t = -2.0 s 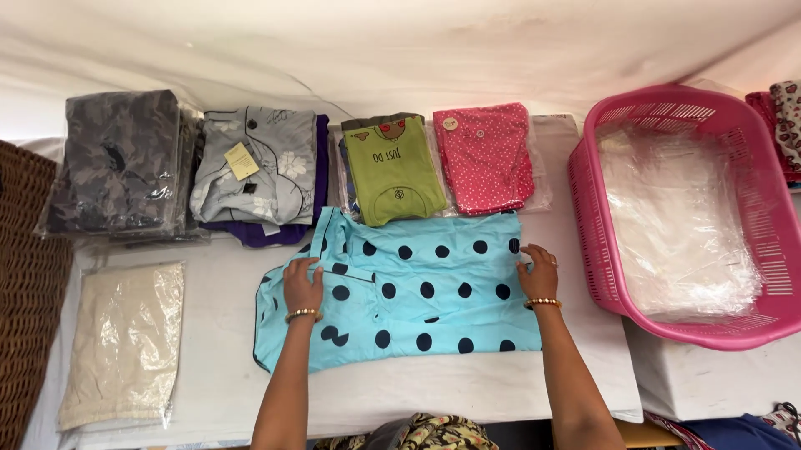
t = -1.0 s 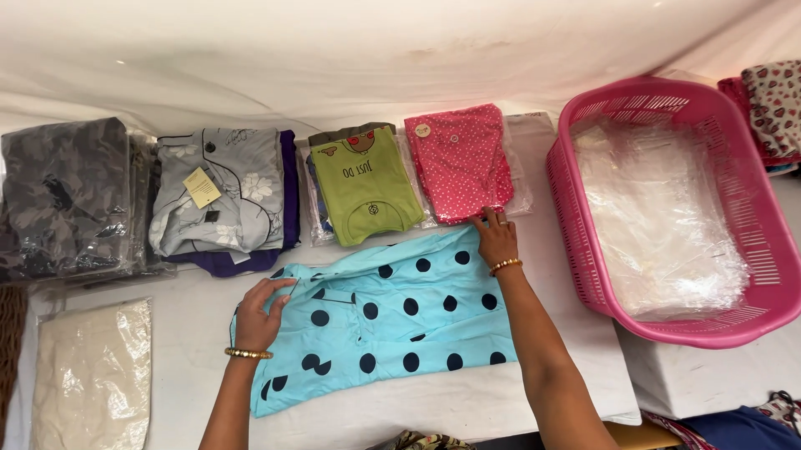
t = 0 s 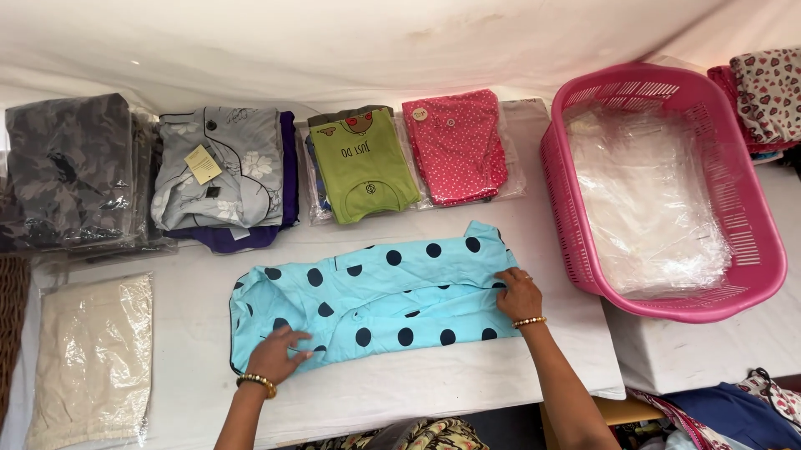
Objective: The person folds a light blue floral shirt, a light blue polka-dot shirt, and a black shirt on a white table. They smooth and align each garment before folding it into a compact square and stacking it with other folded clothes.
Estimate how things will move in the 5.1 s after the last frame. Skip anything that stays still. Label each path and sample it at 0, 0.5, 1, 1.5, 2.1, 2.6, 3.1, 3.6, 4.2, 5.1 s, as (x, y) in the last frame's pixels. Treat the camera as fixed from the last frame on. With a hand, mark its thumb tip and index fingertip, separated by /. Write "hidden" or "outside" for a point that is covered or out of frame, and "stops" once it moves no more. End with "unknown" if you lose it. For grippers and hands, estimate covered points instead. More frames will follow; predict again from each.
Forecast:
left hand: (308, 352)/(310, 334) (305, 294)/(307, 272) (291, 312)/(288, 302) (345, 284)/(346, 261) (496, 301)/(507, 282) (506, 278)/(512, 253) (509, 305)/(514, 275) (509, 303)/(511, 272) (503, 339)/(513, 306) (266, 315)/(262, 298)
right hand: (504, 288)/(495, 276) (458, 261)/(435, 244) (508, 270)/(511, 263) (526, 249)/(527, 243) (534, 261)/(532, 255) (497, 266)/(498, 259) (518, 268)/(525, 261) (530, 270)/(527, 264) (517, 265)/(520, 258) (456, 283)/(461, 259)

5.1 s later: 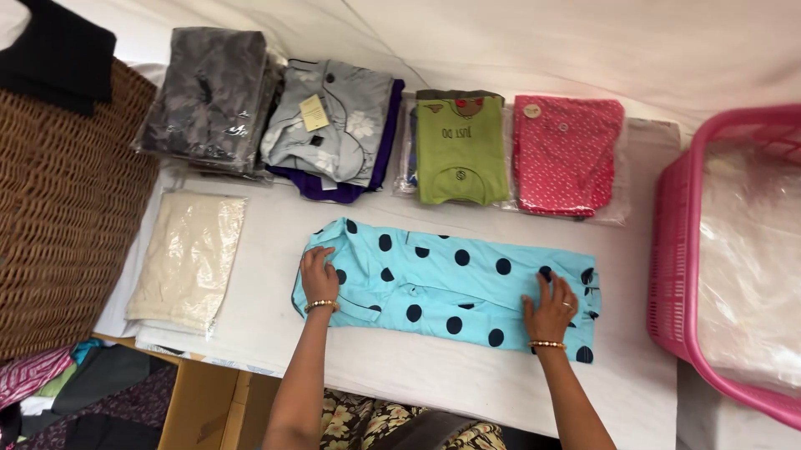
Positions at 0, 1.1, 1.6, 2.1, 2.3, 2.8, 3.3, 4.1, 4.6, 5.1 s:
light blue polka-dot shirt: (444, 288) (429, 282) (428, 281) (434, 284) (433, 282) (431, 285) (422, 283) (410, 282) (400, 278) (398, 279)
left hand: (335, 263)/(336, 247) (342, 266)/(336, 241) (336, 271)/(338, 239) (339, 242)/(347, 227) (346, 268)/(354, 250) (353, 274)/(338, 248) (407, 311)/(413, 282) (532, 294)/(542, 292) (476, 280)/(494, 285) (505, 298)/(497, 275)
right hand: (524, 296)/(538, 274) (363, 312)/(350, 284) (369, 287)/(368, 281) (426, 257)/(436, 235) (407, 280)/(410, 257) (397, 315)/(388, 290) (553, 296)/(583, 287) (554, 304)/(580, 301) (493, 324)/(495, 302) (515, 323)/(517, 316)

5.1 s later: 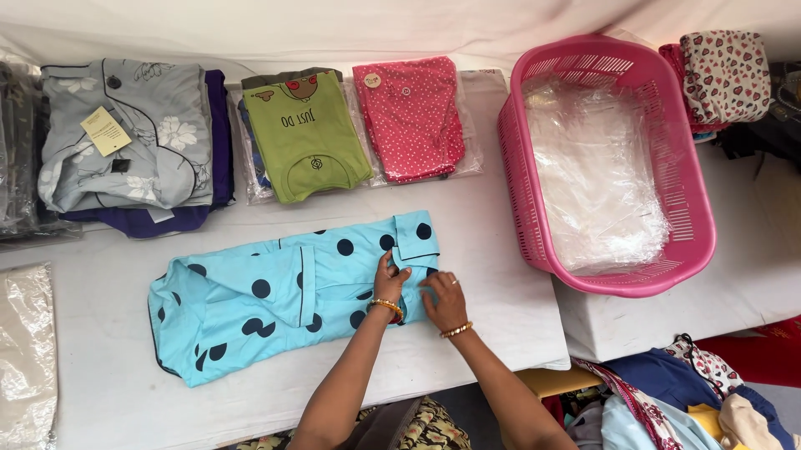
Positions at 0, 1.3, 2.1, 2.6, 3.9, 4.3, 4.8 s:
light blue polka-dot shirt: (295, 290) (299, 289) (261, 297) (244, 314) (148, 309) (242, 311) (262, 283)
left hand: (410, 268)/(396, 249) (394, 259)/(396, 261) (312, 309)/(294, 296) (235, 331)/(221, 321) (132, 381)/(121, 370) (228, 409)/(242, 376) (171, 278)/(166, 273)
right hand: (425, 290)/(424, 284) (397, 284)/(394, 259) (283, 264)/(279, 257) (199, 279)/(187, 278) (201, 266)/(180, 259) (324, 321)/(301, 325) (266, 202)/(263, 196)

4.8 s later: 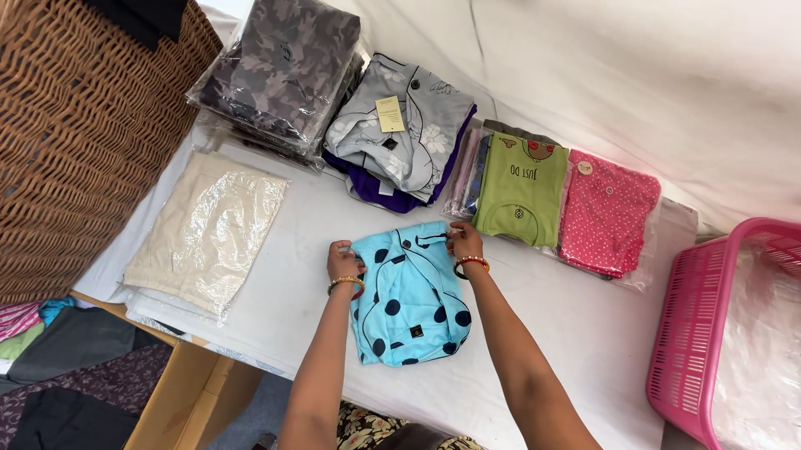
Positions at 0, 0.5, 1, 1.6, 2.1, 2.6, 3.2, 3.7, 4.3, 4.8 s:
light blue polka-dot shirt: (409, 294) (414, 300) (404, 295) (395, 302) (394, 331) (402, 100) (389, 134) (394, 146) (372, 134) (372, 134)
left hand: (354, 251)/(351, 244) (365, 245)/(354, 242) (355, 278)/(334, 257) (369, 342)/(349, 332) (352, 335)/(353, 317) (348, 106)/(345, 81) (336, 152)/(325, 111) (370, 104)/(363, 82) (404, 119)/(411, 93) (380, 126)/(385, 106)
right hand: (453, 232)/(451, 226) (446, 234)/(454, 241) (454, 274)/(462, 266) (445, 316)/(448, 321) (444, 338)/(435, 320) (435, 165)/(442, 146) (415, 180)/(431, 165) (449, 131)/(472, 117) (400, 136)/(409, 110) (405, 150)/(408, 119)

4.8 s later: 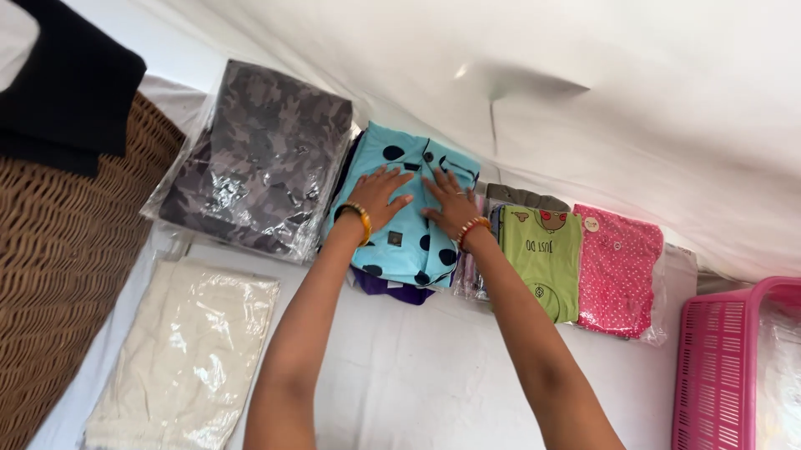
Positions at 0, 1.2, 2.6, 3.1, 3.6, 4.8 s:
black t-shirt: hidden outside (497, 437) (539, 444) outside (479, 381)
left hand: (403, 198)/(405, 173) outside outside/(503, 430) (465, 398)/(463, 369) outside (380, 439)/(353, 420)
right hand: (424, 213)/(424, 178) outside outside outside outside outside/(578, 442)

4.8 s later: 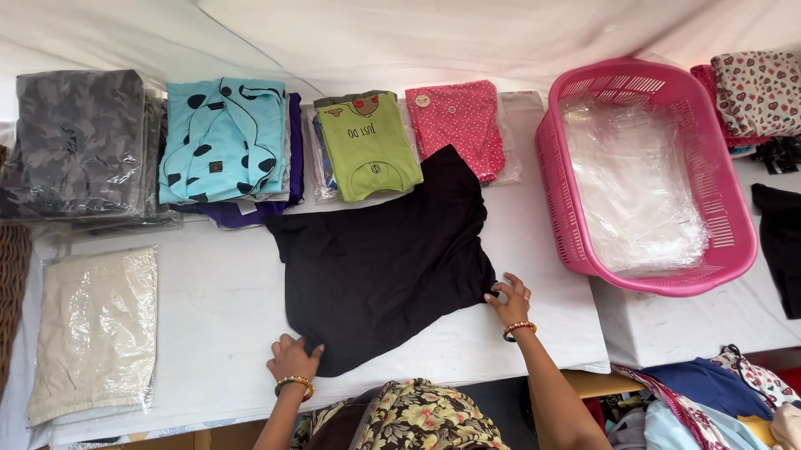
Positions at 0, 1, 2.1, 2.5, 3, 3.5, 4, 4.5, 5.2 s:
black t-shirt: (386, 269) (378, 261) (387, 255) (385, 254) (385, 254) (385, 253) (386, 244) (401, 201) (394, 278)
left hand: (319, 346)/(293, 342) (254, 307)/(242, 291) (264, 318)/(270, 301) (259, 320)/(267, 304) (263, 314)/(271, 302) (261, 311)/(268, 298) (255, 282)/(260, 273) (237, 225)/(238, 217) (271, 357)/(284, 347)
right hand: (486, 298)/(495, 286) (467, 276)/(466, 278) (476, 283)/(475, 274) (485, 297)/(480, 279) (486, 286)/(479, 263) (495, 273)/(487, 267) (520, 231)/(516, 230) (598, 171)/(595, 170) (514, 303)/(514, 302)

